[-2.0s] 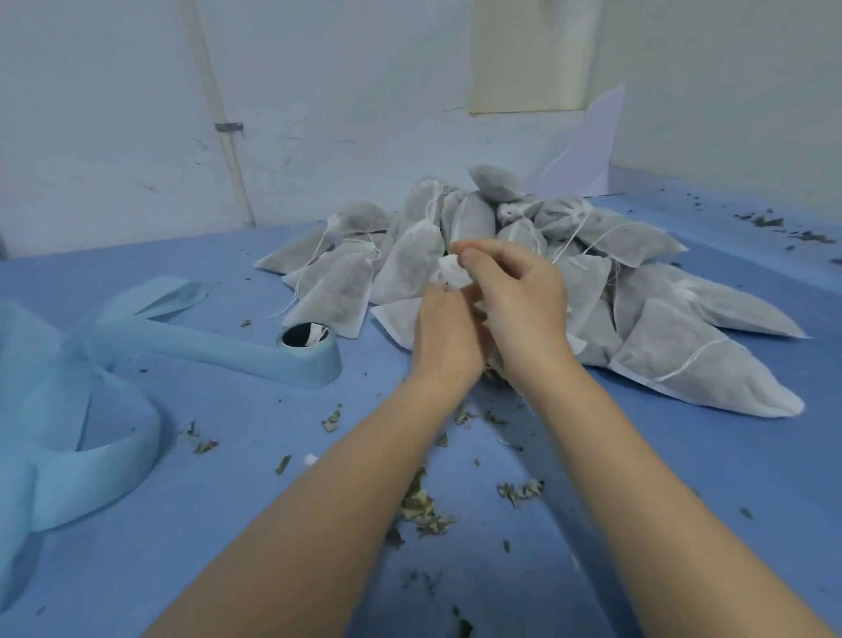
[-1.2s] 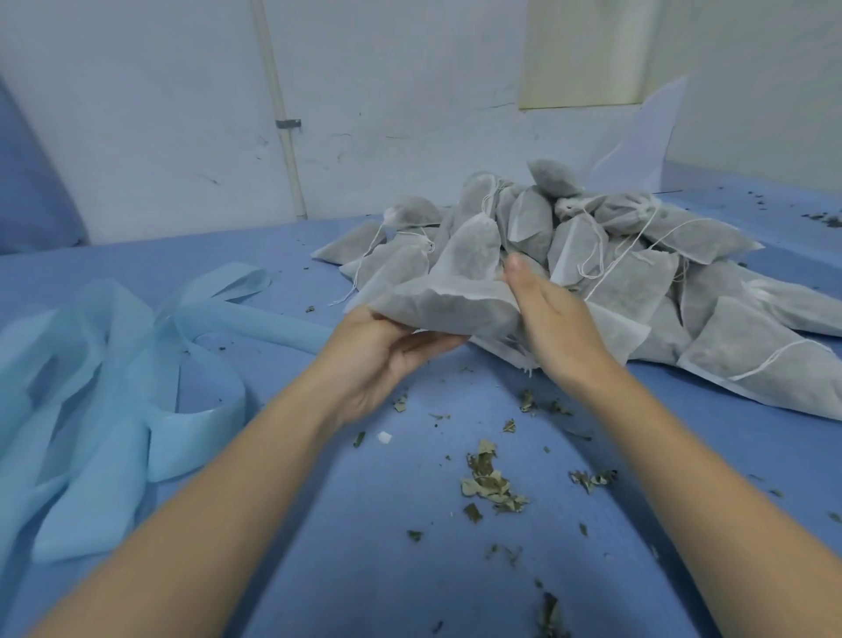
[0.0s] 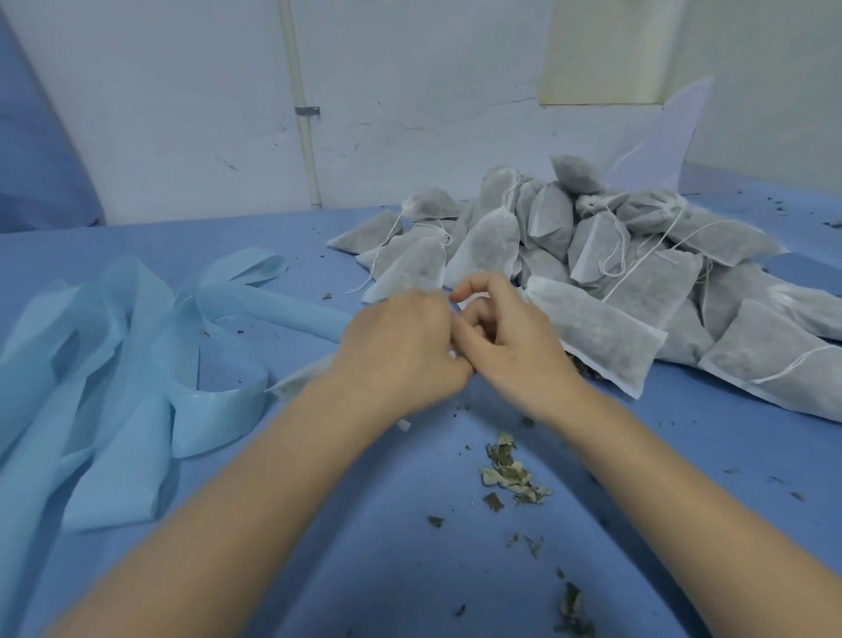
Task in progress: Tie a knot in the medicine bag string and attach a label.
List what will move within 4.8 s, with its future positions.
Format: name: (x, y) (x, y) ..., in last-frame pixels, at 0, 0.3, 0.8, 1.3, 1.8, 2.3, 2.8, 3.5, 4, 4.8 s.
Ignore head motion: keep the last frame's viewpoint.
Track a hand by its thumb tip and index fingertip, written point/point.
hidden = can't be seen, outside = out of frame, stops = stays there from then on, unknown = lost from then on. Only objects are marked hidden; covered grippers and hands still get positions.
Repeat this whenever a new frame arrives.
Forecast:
white drawstring herb bag: (311, 378) (313, 378) (338, 385) (330, 401) (325, 398) (321, 392) (322, 392) (316, 394) (428, 402) (495, 340)
left hand: (471, 337)/(457, 329) (464, 314)/(464, 297) (456, 301)/(454, 302) (444, 306)/(448, 320) (427, 301)/(442, 315) (436, 313)/(442, 326) (433, 313)/(437, 310) (435, 314)/(432, 315) (428, 290)/(436, 305) (455, 304)/(453, 331)
right hand: (443, 316)/(447, 302) (467, 295)/(472, 323) (492, 314)/(467, 279) (465, 335)/(418, 285) (445, 326)/(441, 341) (446, 317)/(445, 329) (453, 331)/(440, 329) (452, 313)/(446, 321) (449, 307)/(448, 318) (562, 252)/(556, 251)

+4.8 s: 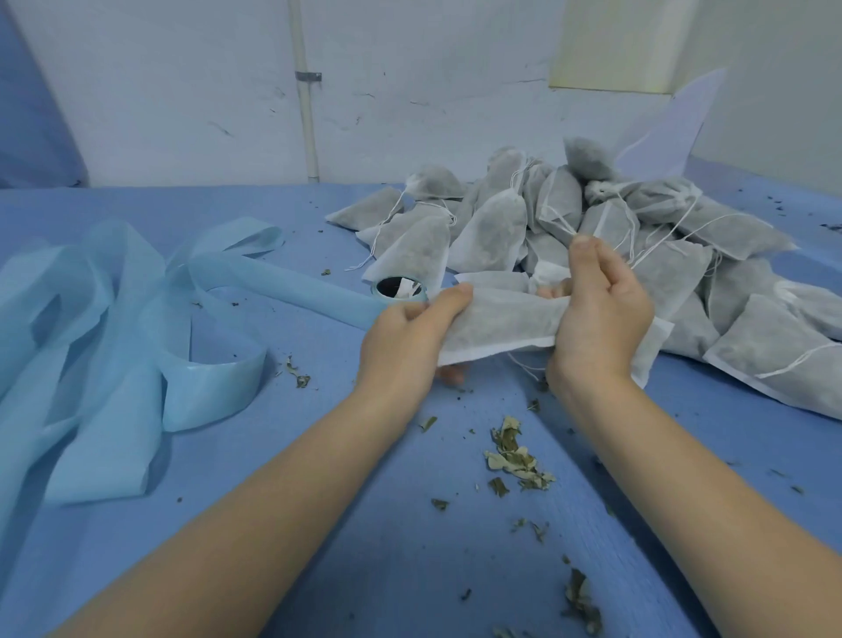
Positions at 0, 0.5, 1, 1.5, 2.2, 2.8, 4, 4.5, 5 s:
white drawstring herb bag: (503, 324) (461, 321) (391, 269) (354, 259) (379, 265) (381, 267) (430, 275) (439, 281) (415, 268)
label roll with blue backing strip: (397, 297) (397, 297) (397, 297) (375, 311) (390, 326) (391, 326) hidden hidden (401, 309)
small white barcode label: hidden hidden hidden hidden (410, 323) (408, 325) (441, 280) (451, 284) (411, 264)
left hand: (465, 284)/(460, 312) (430, 254)/(478, 290) (359, 242)/(365, 258) (319, 233)/(320, 252) (346, 235)/(330, 260) (350, 238)/(333, 261) (437, 245)/(417, 260) (470, 308)/(435, 258) (399, 239)/(396, 259)
right hand: (578, 235)/(572, 234) (469, 297)/(469, 300) (458, 282)/(452, 257) (382, 328)/(371, 282) (405, 320)/(416, 299) (403, 320)/(416, 325) (428, 274)/(451, 260) (443, 247)/(452, 243) (421, 276)/(482, 222)

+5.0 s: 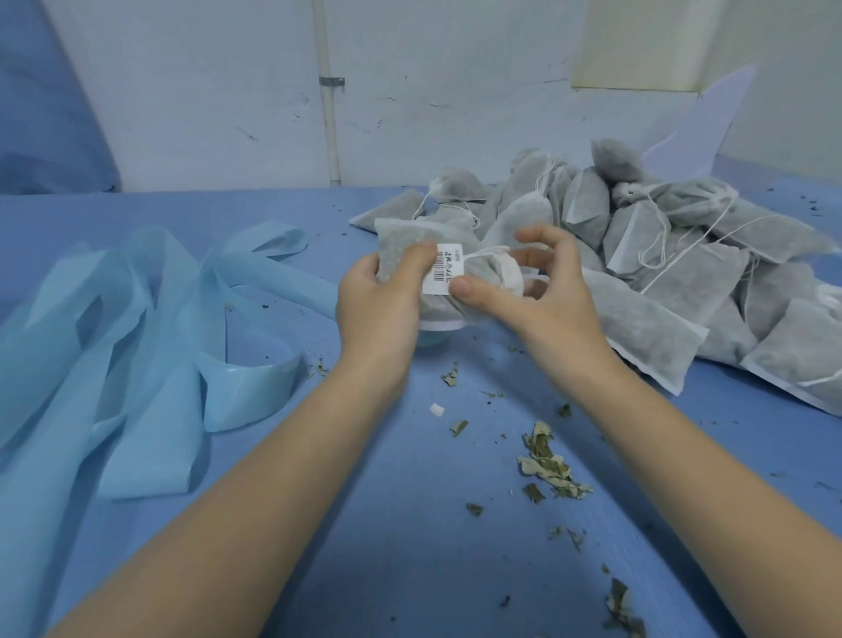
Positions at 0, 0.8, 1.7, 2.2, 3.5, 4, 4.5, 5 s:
white drawstring herb bag: (641, 328) (641, 328) (601, 342) (524, 351) (490, 395) (458, 402) (462, 408) (468, 410)
left hand: (432, 243)/(428, 263) (437, 276)/(465, 290) (553, 245)/(573, 232) (520, 254)/(518, 249) (555, 268)/(526, 301) (522, 274)/(517, 298) (485, 280)/(487, 291) (492, 271)/(498, 291)
right hand: (454, 280)/(515, 227) (399, 182)/(378, 217) (581, 224)/(558, 217) (537, 258)/(539, 250) (555, 260)/(571, 268) (548, 273)/(582, 299) (522, 292)/(491, 245) (506, 312)/(461, 259)

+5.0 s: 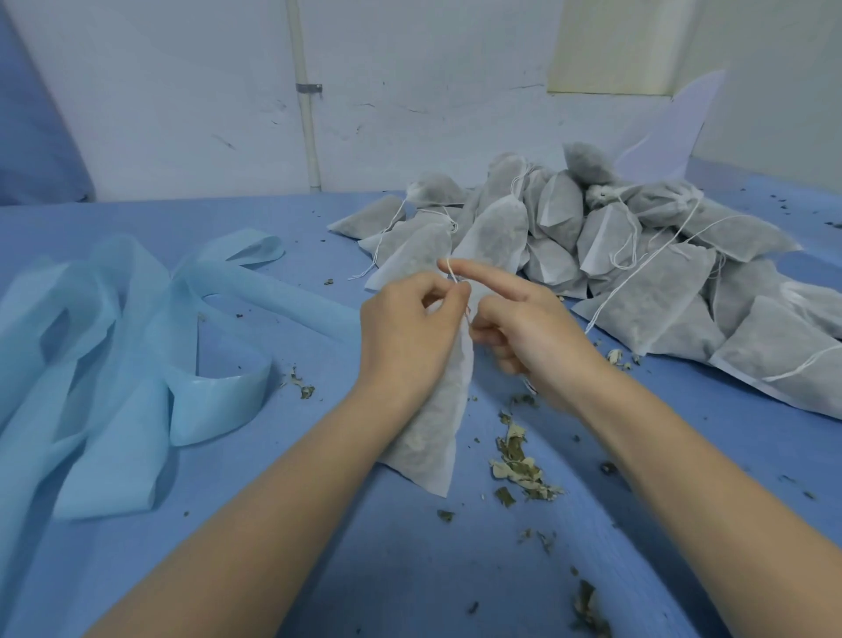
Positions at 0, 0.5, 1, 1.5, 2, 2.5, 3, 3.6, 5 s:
white drawstring herb bag: (434, 416) (435, 415) (435, 414) (440, 417) (442, 415) (443, 419) (480, 419) (504, 330) (387, 257)
left hand: (462, 276)/(469, 295) (453, 273)/(470, 288) (468, 275)/(474, 288) (462, 278)/(473, 298) (468, 275)/(467, 271) (457, 271)/(465, 282) (410, 250)/(422, 257) (490, 303)/(493, 304) (359, 238)/(360, 236)
right hand: (478, 316)/(432, 264) (472, 300)/(474, 310) (476, 280)/(466, 296) (481, 287)/(467, 290) (471, 286)/(465, 292) (466, 278)/(463, 285) (468, 271)/(471, 277) (562, 244)/(561, 251) (448, 292)/(443, 279)

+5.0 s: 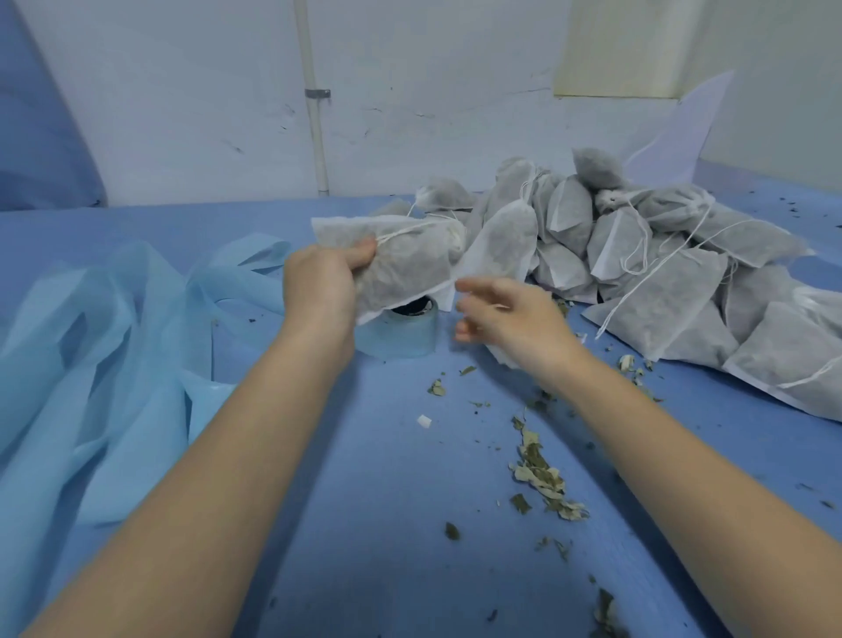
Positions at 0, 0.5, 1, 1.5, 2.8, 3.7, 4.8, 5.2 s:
white drawstring herb bag: (401, 263) (391, 273) (406, 287) (401, 285) (435, 277) (471, 294) hidden hidden
white drawstring herb bag: (509, 320) (509, 320) (509, 320) (509, 320) (509, 320) (509, 320) (509, 320) (533, 312)
label roll with blue backing strip: (408, 329) (400, 332) (416, 339) (410, 337) (418, 315) stops
small white barcode label: hidden hidden (430, 336) (432, 331) (435, 302) (471, 293) hidden hidden
left hand: (373, 245)/(375, 243) (364, 258)/(363, 252) (373, 262)/(359, 270) (369, 278)/(362, 279) (430, 273)/(419, 265) (471, 319)/(468, 275) unknown
right hand: (461, 298)/(455, 285) (395, 338)/(402, 308) (428, 340)/(433, 308) (428, 328)/(440, 318) (428, 307)/(451, 302) (465, 265)/(472, 262) (286, 164)/(288, 161) (505, 242)/(490, 252)

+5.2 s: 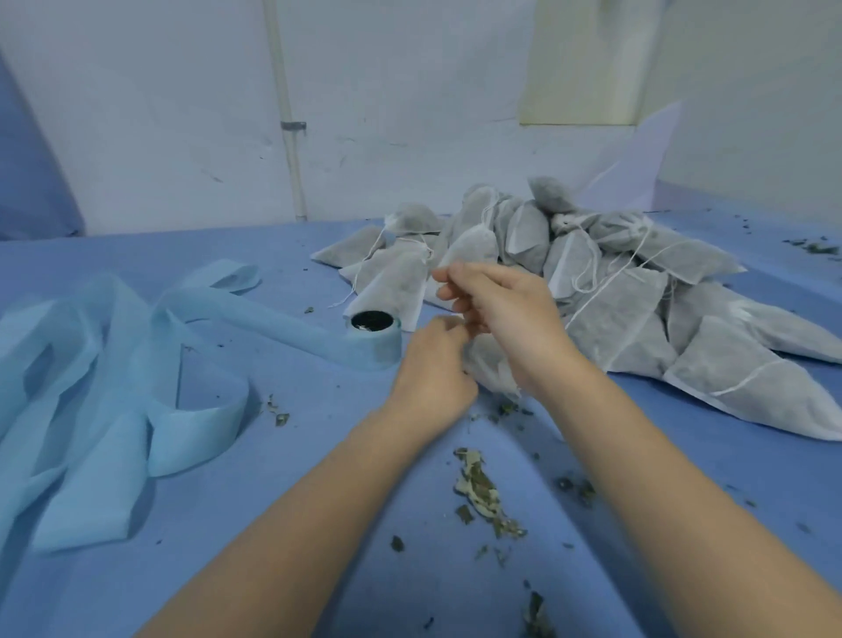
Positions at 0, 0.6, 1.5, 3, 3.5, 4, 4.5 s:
white drawstring herb bag: (478, 332) (498, 324) (321, 391) (319, 404) (319, 407) (330, 412) (323, 413)
right hand: (450, 267)/(435, 278) (507, 277)/(490, 306) (464, 305)/(478, 347) (433, 335)/(428, 350) (437, 336)/(437, 348) (445, 343)/(433, 346) (452, 335)/(445, 343)

